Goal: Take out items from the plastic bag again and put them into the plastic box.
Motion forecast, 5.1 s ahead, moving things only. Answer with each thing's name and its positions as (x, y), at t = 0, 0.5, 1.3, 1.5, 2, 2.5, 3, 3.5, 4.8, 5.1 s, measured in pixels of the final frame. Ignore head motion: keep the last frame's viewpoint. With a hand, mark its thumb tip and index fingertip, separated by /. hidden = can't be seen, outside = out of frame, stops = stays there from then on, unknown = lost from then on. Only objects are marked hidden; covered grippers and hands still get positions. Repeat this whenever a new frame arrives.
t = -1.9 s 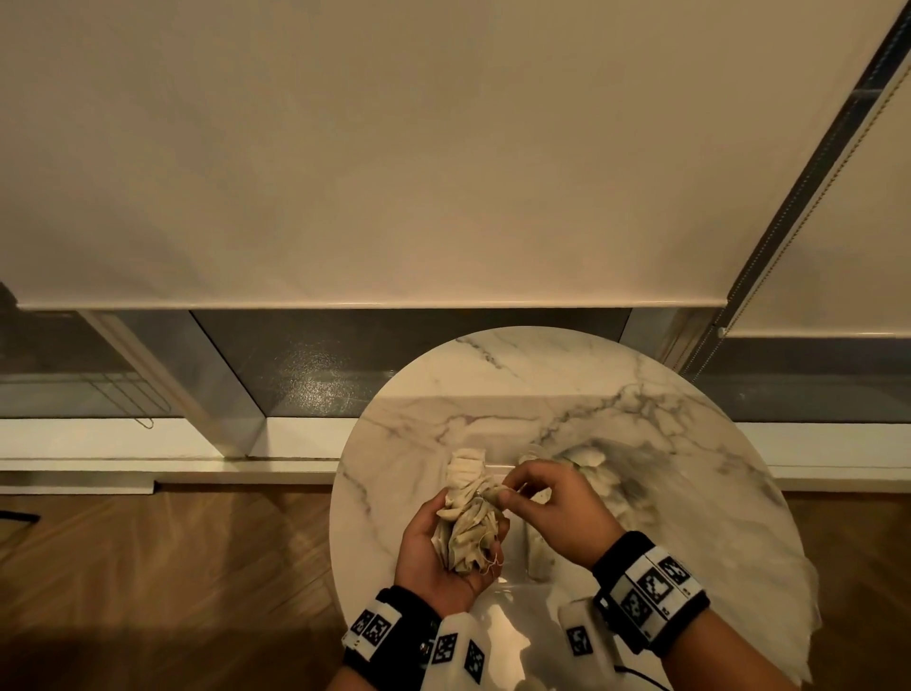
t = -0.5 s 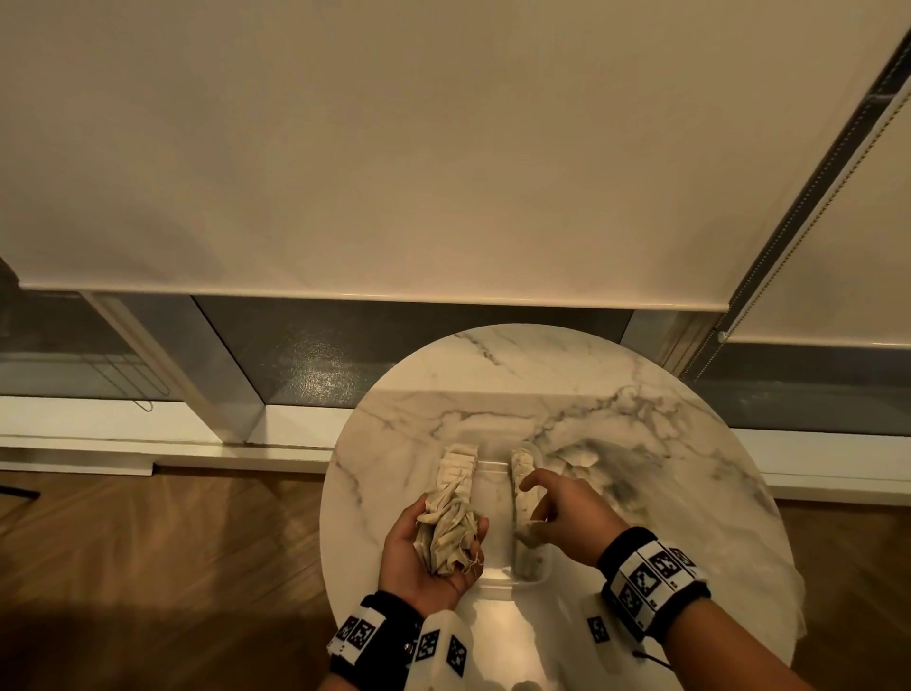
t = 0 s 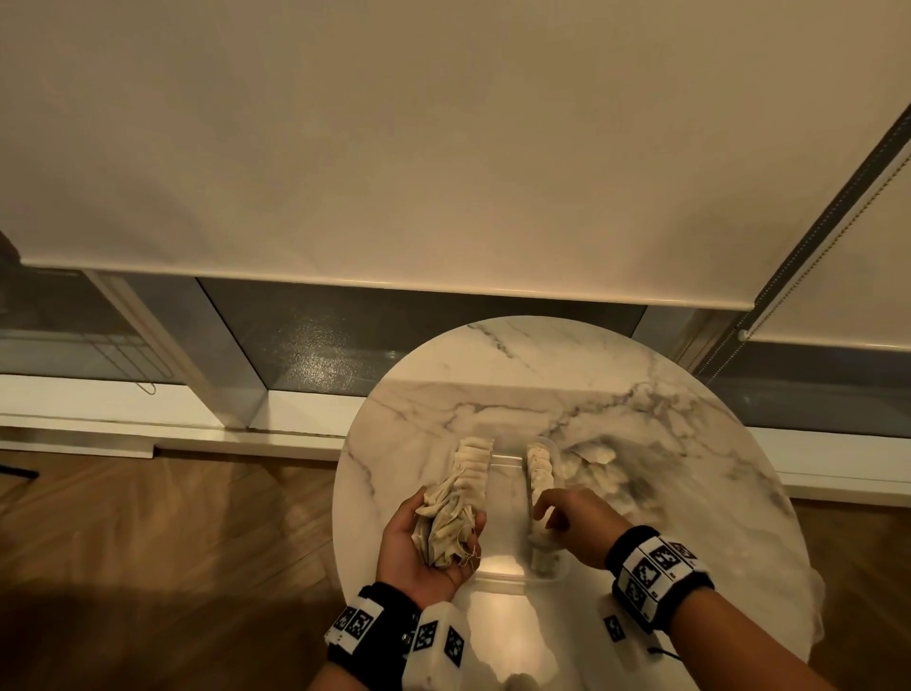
bunch of white tea bags: (447, 523) (438, 514) (447, 515) (450, 519) (456, 519) (478, 490) (474, 484) (457, 488) (365, 492) (358, 477)
white tea bag: (542, 527) (539, 545) hidden hidden hidden hidden hidden hidden hidden hidden
white tea bag: hidden hidden hidden hidden hidden hidden (492, 471) (536, 435) (522, 454) (507, 462)
left hand: (443, 489)/(475, 493) (430, 481)/(463, 487) (430, 483)/(465, 492) (438, 486)/(474, 495) (448, 484)/(482, 488) (471, 454)/(501, 457) (466, 450)/(501, 455) (452, 459)/(486, 464) (359, 462)/(388, 470) (356, 457)/(386, 459)
right hand: (556, 533)/(535, 521) (548, 556)/(530, 540) (499, 556)/(512, 565) (508, 561)/(521, 569) (518, 537)/(510, 533) (509, 484)/(498, 464) (509, 473)/(504, 470) (550, 451)/(549, 418) (524, 449)/(518, 442) (509, 454)/(501, 453)

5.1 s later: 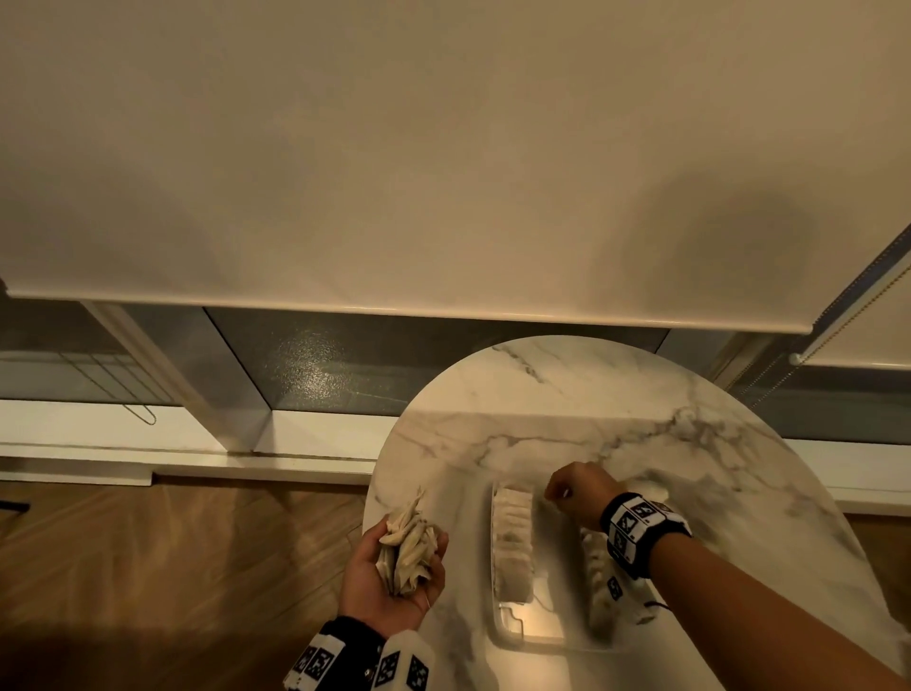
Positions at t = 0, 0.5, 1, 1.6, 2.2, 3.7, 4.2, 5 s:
bunch of white tea bags: (407, 551) (418, 539) (448, 540) (502, 573) (495, 580) (446, 549) (452, 541) (461, 552)
white tea bag: hidden hidden hidden (515, 530) (516, 532) (545, 507) (542, 502) (570, 491)
left hand: (407, 531)/(435, 524) (410, 508)/(439, 512) (440, 504)/(472, 517) (501, 529)/(536, 542) (494, 537)/(523, 539) (446, 511)/(466, 522) (450, 505)/(471, 514) (464, 515)/(486, 530)
right hand: (558, 500)/(548, 498) (556, 481)/(549, 481) (549, 466)/(548, 467) (528, 531)/(526, 524) (543, 527)/(542, 530) (559, 493)/(543, 495) (556, 491)/(540, 495) (587, 483)/(578, 483)

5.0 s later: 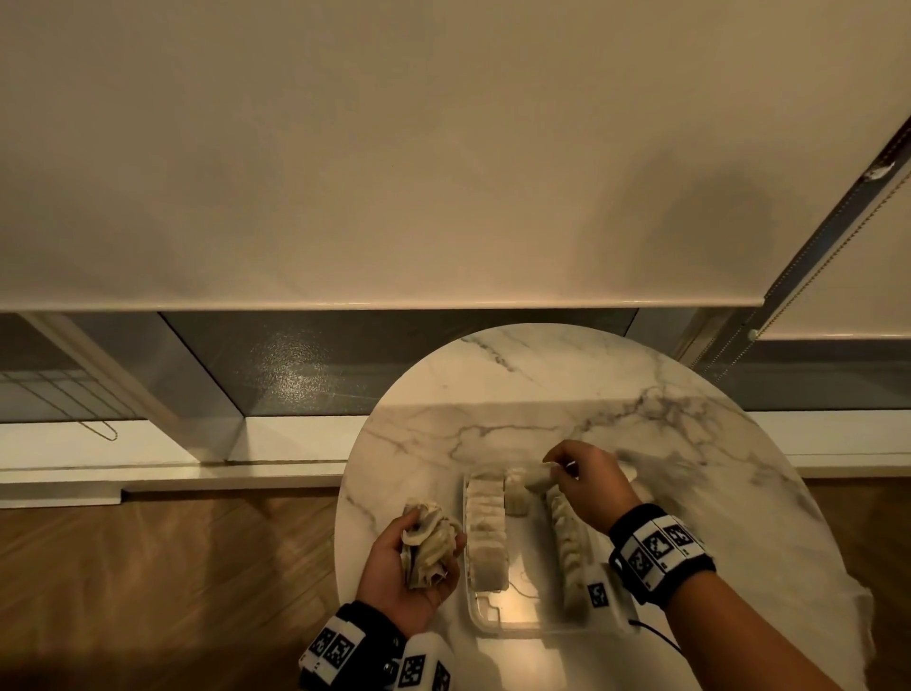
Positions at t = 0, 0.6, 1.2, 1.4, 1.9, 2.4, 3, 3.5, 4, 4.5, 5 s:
bunch of white tea bags: (428, 546) (417, 549) (426, 544) (429, 544) (436, 543) (453, 517) (452, 530) (457, 553) (433, 568) (400, 592) (386, 600)
white tea bag: (538, 476) (517, 504) (516, 500) (515, 501) hidden hidden hidden hidden hidden hidden hidden
white tea bag: hidden hidden hidden hidden hidden hidden hidden (487, 528) (481, 553) (498, 559) (523, 559)
left hand: (429, 508)/(452, 521) (417, 510)/(440, 521) (425, 507)/(447, 517) (429, 509)/(452, 521) (435, 507)/(459, 518) (438, 482)/(466, 473) (430, 493)/(463, 475) (436, 509)/(469, 488) (415, 524)/(446, 506) (386, 551)/(418, 535) (375, 556)/(410, 551)
right hand: (554, 467)/(545, 467) (529, 490)/(514, 489) (530, 486)/(523, 479) (527, 504)/(524, 514) (511, 520)/(504, 510) (480, 546)/(492, 523) (497, 544)/(521, 564) (487, 583)/(507, 577) (491, 559)/(502, 579) (508, 580)/(486, 521) (510, 547)/(507, 531)

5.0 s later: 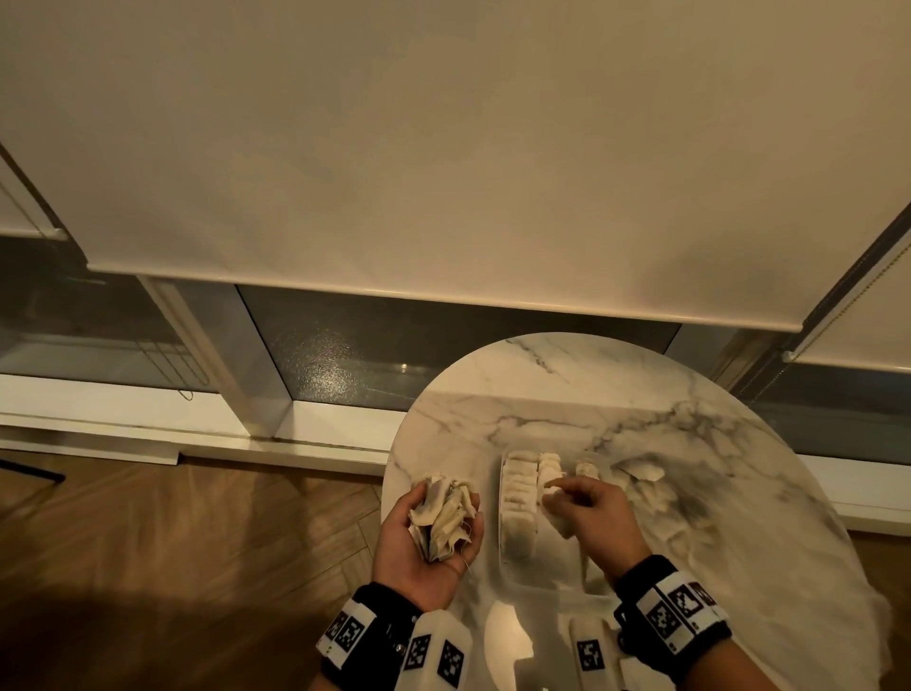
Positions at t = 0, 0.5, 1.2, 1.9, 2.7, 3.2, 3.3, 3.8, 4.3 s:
bunch of white tea bags: (443, 519) (443, 511) (424, 502) (434, 494) (460, 497) (480, 497) (483, 496) (501, 489) (479, 494)
white tea bag: (557, 511) (567, 506) hidden hidden (566, 469) hidden hidden hidden hidden
left hand: (437, 482)/(464, 484) (436, 475)/(459, 474) (417, 468)/(442, 467) (428, 461)/(451, 462) (456, 463)/(480, 468) (475, 464)/(497, 468) (477, 464)/(502, 469) (494, 459)/(529, 463) (474, 468)/(505, 474)
right hand: (546, 500)/(545, 487) (564, 507)/(564, 503) (587, 459)/(578, 463) (579, 454)/(570, 457) (568, 464)/(565, 465) (547, 476)/(547, 468) (528, 504)/(527, 499) (524, 512)/(522, 510) (580, 461)/(580, 459)

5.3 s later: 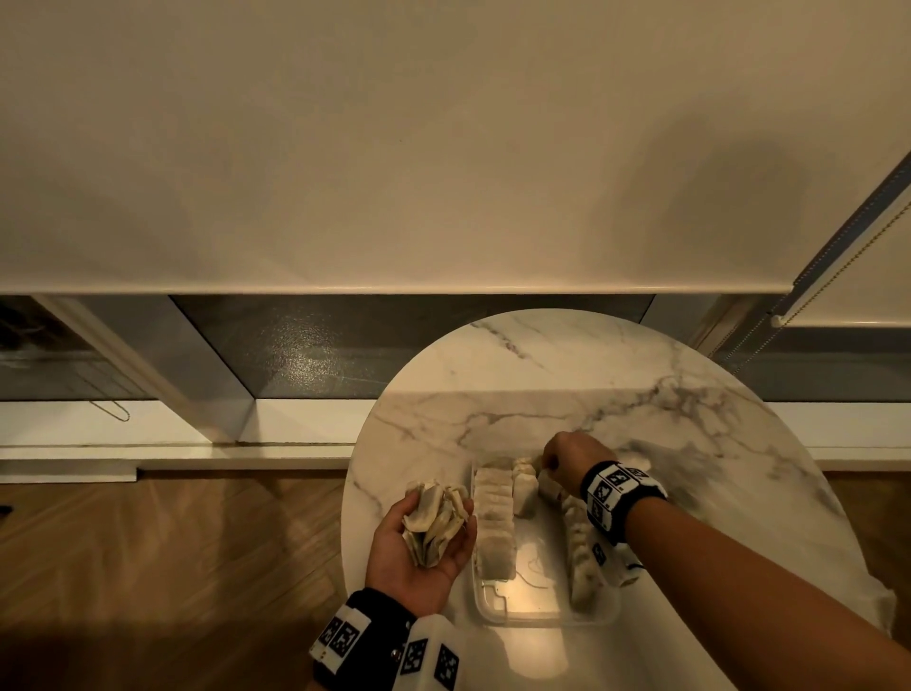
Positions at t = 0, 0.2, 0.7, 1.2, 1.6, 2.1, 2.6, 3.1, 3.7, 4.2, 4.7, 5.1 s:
bunch of white tea bags: (434, 523) (431, 522) (439, 522) (471, 528) (463, 538) (446, 537) (457, 540) (444, 537) (437, 525) (439, 519) (443, 521) (439, 526)
white tea bag: hidden hidden hidden hidden (484, 554) (518, 508) (557, 501) (572, 501) (548, 492) stops
left hand: (427, 489)/(456, 487) (425, 485)/(452, 484) (430, 489)/(460, 487) (461, 493)/(500, 494) (451, 499)/(489, 496) (441, 505)/(467, 502) (456, 510)/(484, 509) (438, 509)/(466, 503) (431, 495)/(457, 492) (433, 490)/(455, 485) (437, 491)/(460, 487) (433, 496)/(458, 492)
right hand: (555, 470)/(547, 471) (550, 462)/(540, 464) (563, 443)/(564, 435) (520, 524)/(520, 521) (484, 577)/(477, 555) (524, 521)/(543, 511) (556, 485)/(550, 486) (572, 488)/(575, 492) (560, 489)/(554, 488) (560, 470)/(552, 472) (546, 491)/(535, 497) (544, 496)/(536, 501)

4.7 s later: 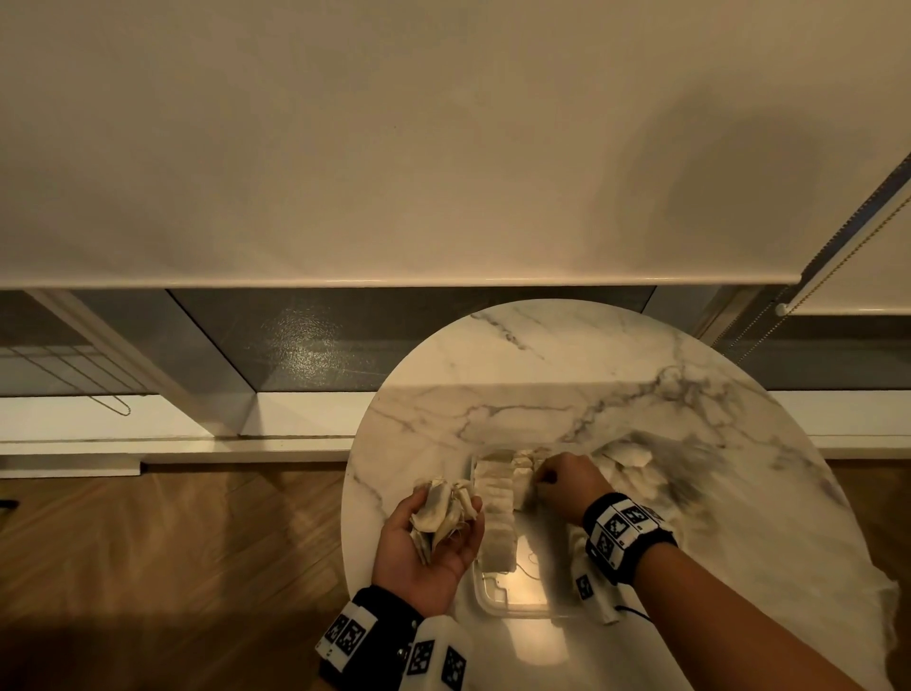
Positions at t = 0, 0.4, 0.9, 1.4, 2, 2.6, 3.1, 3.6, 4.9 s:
bunch of white tea bags: (443, 516) (438, 521) (460, 526) (452, 558) (442, 557) (455, 538) (452, 543) (447, 555) (449, 539)
white tea bag: hidden hidden (451, 519) (458, 550) (458, 577) (533, 489) (553, 525) (540, 545) (533, 503)
left hand: (436, 486)/(459, 482) (432, 491)/(458, 487) (454, 498)/(483, 492) (457, 512)/(503, 506) (453, 516)/(486, 510) (451, 509)/(487, 510) (447, 510)/(477, 512) (443, 522)/(474, 526) (444, 513)/(464, 513)
right hand: (546, 484)/(536, 490) (545, 490)/(536, 494) (510, 544)/(506, 528) (481, 579)/(473, 550) (476, 552)/(479, 565) (548, 498)/(540, 469) (555, 529)/(534, 506) (532, 549)/(519, 525) (549, 503)/(538, 496)

